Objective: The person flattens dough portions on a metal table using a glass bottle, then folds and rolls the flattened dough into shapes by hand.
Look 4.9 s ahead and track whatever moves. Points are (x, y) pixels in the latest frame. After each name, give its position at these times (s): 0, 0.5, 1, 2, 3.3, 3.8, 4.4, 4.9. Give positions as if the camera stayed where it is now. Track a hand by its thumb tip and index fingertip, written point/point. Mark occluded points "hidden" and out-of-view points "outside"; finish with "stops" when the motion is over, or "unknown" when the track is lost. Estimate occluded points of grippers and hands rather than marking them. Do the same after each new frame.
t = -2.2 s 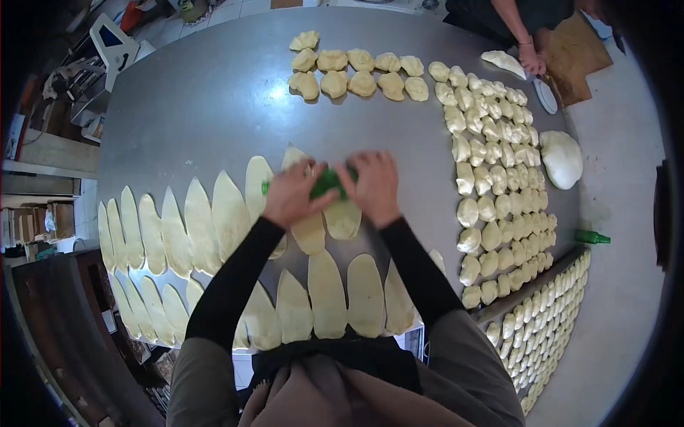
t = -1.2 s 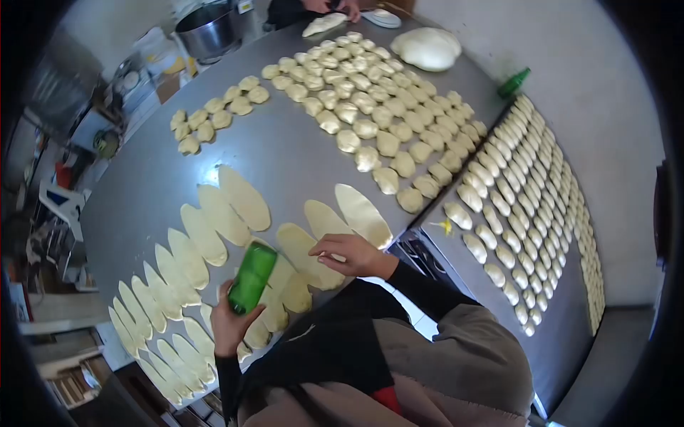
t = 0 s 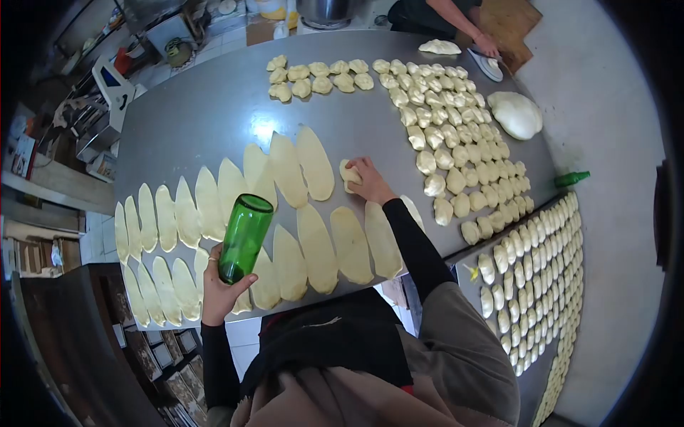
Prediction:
green glass bottle: (245, 239) (346, 146) (332, 126) (316, 226) (358, 125) (388, 204) (333, 243) (319, 244)
dough piece: (470, 231) (470, 231) (470, 231) (465, 227) (365, 177) (368, 177) (363, 164) (363, 164)
left hand: (258, 278)/(229, 245) (342, 175)/(325, 142) (330, 123)/(314, 122) (308, 252)/(285, 222) (359, 118)/(342, 112) (379, 222)/(370, 192) (342, 276)/(314, 251) (333, 275)/(304, 255)
right hand: (350, 182)/(348, 164) (356, 180)/(355, 168) (334, 106)/(345, 114) (462, 230)/(457, 221) (362, 99)/(371, 107) (405, 215)/(407, 194) (468, 222)/(465, 204) (456, 221)/(455, 201)

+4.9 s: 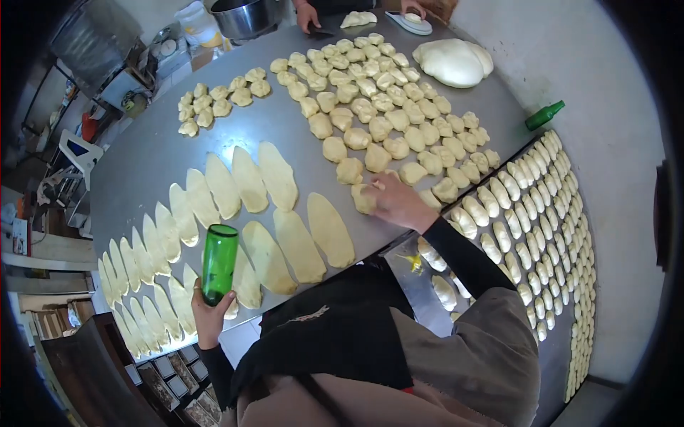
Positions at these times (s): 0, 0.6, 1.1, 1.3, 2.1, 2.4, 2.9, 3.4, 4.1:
green glass bottle: (219, 265) (226, 212) (285, 133) (289, 162) (302, 190) (352, 198) (367, 202) (380, 206) (381, 206)
dough piece: (363, 197) (304, 157) (308, 176) (308, 178) (298, 157) stops
left hand: (234, 292)/(212, 277) (237, 249)/(213, 227) (286, 155)/(268, 131) (299, 175)/(289, 152) (302, 210)/(287, 179) (296, 275)/(308, 239) outside outside outside/(386, 412)
right hand: (379, 205)/(367, 183) (307, 168)/(299, 148) (302, 175)/(301, 167) (291, 156)/(297, 147) (314, 205)/(305, 175) (358, 217)/(347, 177) (375, 224)/(373, 184) (378, 226)/(374, 188) (377, 226)/(376, 188)

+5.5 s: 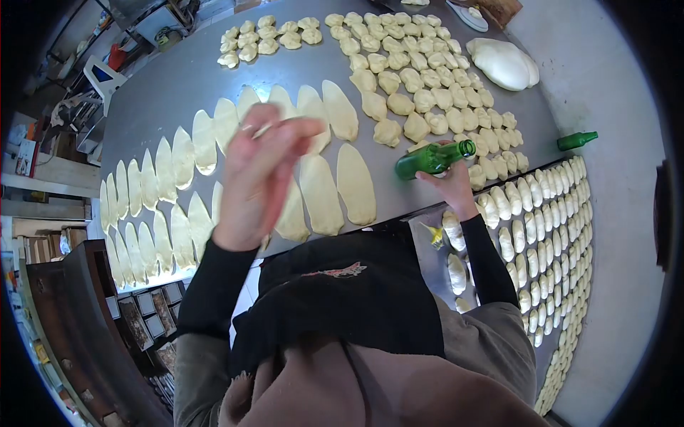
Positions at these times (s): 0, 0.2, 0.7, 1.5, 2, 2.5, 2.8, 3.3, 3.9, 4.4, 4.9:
green glass bottle: (432, 159) (433, 161) (452, 172) stops
dough piece: (356, 184) (356, 184) (356, 184) (356, 184) (357, 183) (352, 168) (351, 167) (353, 168) (347, 157) (347, 149) (355, 166)
left hand: (285, 134)/(278, 117) (193, 206)/(194, 200) (246, 304)/(243, 296) (223, 304)/(233, 293) (361, 242)/(359, 248) (360, 204)/(354, 198) (353, 201)/(349, 190) (347, 185)/(343, 173) (334, 164)/(331, 150) (332, 154)/(328, 144) (347, 156)/(348, 157)
right hand: (419, 177)/(433, 146) (422, 178)/(436, 145) (437, 190)/(455, 164) (410, 238)/(423, 214) (374, 237)/(377, 235) (369, 196)/(371, 185) (365, 194)/(364, 183) (361, 181)/(360, 170) (365, 151)/(364, 144) (365, 137)/(367, 124) (362, 155)/(359, 150)

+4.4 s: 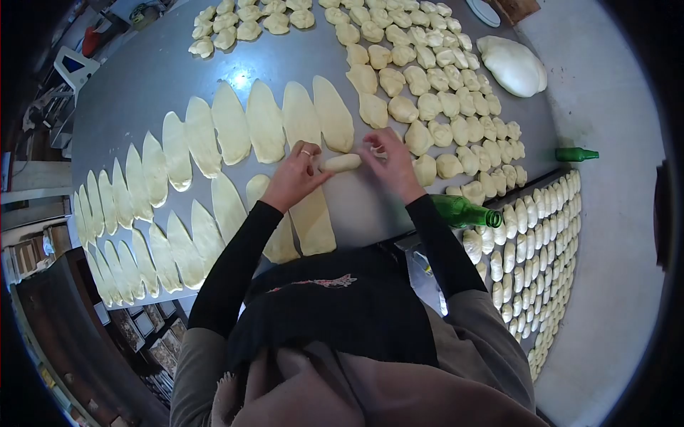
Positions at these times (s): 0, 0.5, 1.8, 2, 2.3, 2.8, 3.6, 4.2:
dough piece: (333, 113) (333, 115) (323, 94) (323, 82) (320, 81) (342, 151) hidden hidden
dough piece: (341, 162) (351, 182) stops
left hand: (323, 169)/(319, 157) (341, 172)/(341, 172) (316, 102)/(320, 87) (302, 68)/(300, 56) (285, 90)/(283, 82) (299, 143)/(304, 137) (299, 154)/(304, 145) (299, 157)/(303, 148)
right hand: (363, 153)/(366, 137) (358, 172)/(354, 165) (333, 99)/(327, 90) (339, 70)/(335, 59) (325, 86)/(318, 75) (347, 141)/(334, 133) (317, 137)/(314, 132) (319, 144)/(317, 141)

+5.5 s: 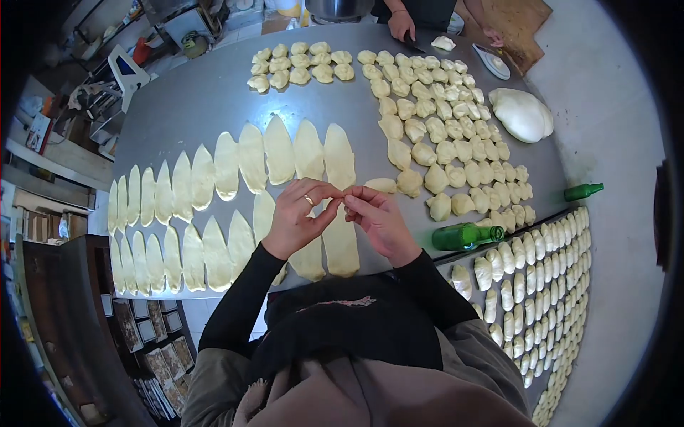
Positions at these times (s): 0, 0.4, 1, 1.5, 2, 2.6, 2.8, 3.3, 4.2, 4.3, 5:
dough piece: (341, 243) (341, 243) (341, 243) (341, 243) (341, 243) (341, 243) (341, 243) (336, 221) (337, 214) (338, 211) (333, 197)
left hand: (336, 203)/(338, 194) (327, 221)/(331, 214) (309, 223)/(319, 221) (254, 335)/(259, 330) (252, 346)/(267, 338) (278, 314)/(277, 314) (321, 282)/(315, 283) (346, 264)/(347, 252) (333, 233)/(329, 218) (324, 211)/(316, 198) (329, 210)/(327, 194)
right hand: (350, 201)/(342, 195) (342, 222)/(334, 216) (348, 214)/(335, 211) (401, 212)/(393, 192) (388, 214)/(383, 199) (390, 207)/(390, 200) (361, 262)/(360, 257) (348, 258)/(345, 250) (344, 228)/(343, 215) (348, 205)/(350, 192) (338, 205)/(334, 189)

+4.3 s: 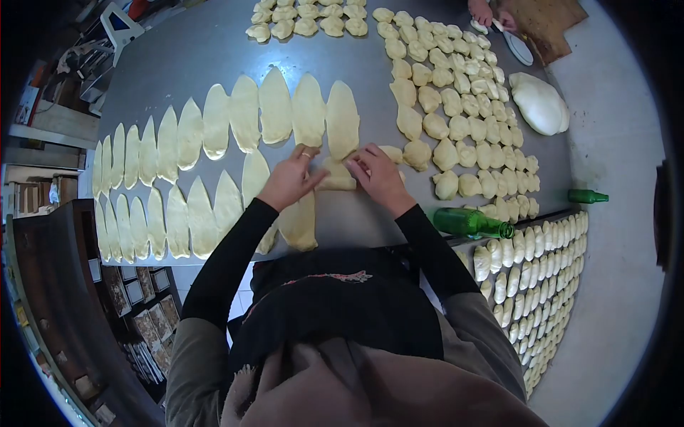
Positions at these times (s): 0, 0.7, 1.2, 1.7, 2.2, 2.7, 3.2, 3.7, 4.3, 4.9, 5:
dough piece: (342, 120) (342, 120) (342, 120) (343, 116) (344, 104) (341, 95) (339, 89) (362, 90) (377, 132) (381, 136) (381, 136)
dough piece: (337, 177) (333, 162) (375, 204) (386, 194) stops
dough piece: (298, 221) (298, 221) (298, 221) (298, 221) (298, 221) (298, 221) (298, 221) (298, 221) (298, 221) (288, 196) (286, 198)
left hand: (321, 177)/(314, 162) (327, 175)/(326, 158) (362, 213)/(372, 198) (339, 163)/(337, 167) (323, 97)/(322, 89) (330, 109)/(333, 96) (328, 98)/(332, 85) (347, 100)/(351, 86) (282, 225)/(286, 219) (293, 228)/(291, 219) (288, 212)/(283, 205)
right hand: (348, 173)/(352, 158) (337, 171)/(334, 153) (385, 215)/(380, 198) (352, 168)/(353, 163) (359, 102)/(362, 95) (349, 106)/(348, 99) (347, 98)/(347, 89) (369, 100)/(365, 83) (385, 146)/(374, 127) (304, 228)/(301, 217) (302, 199)/(301, 187)

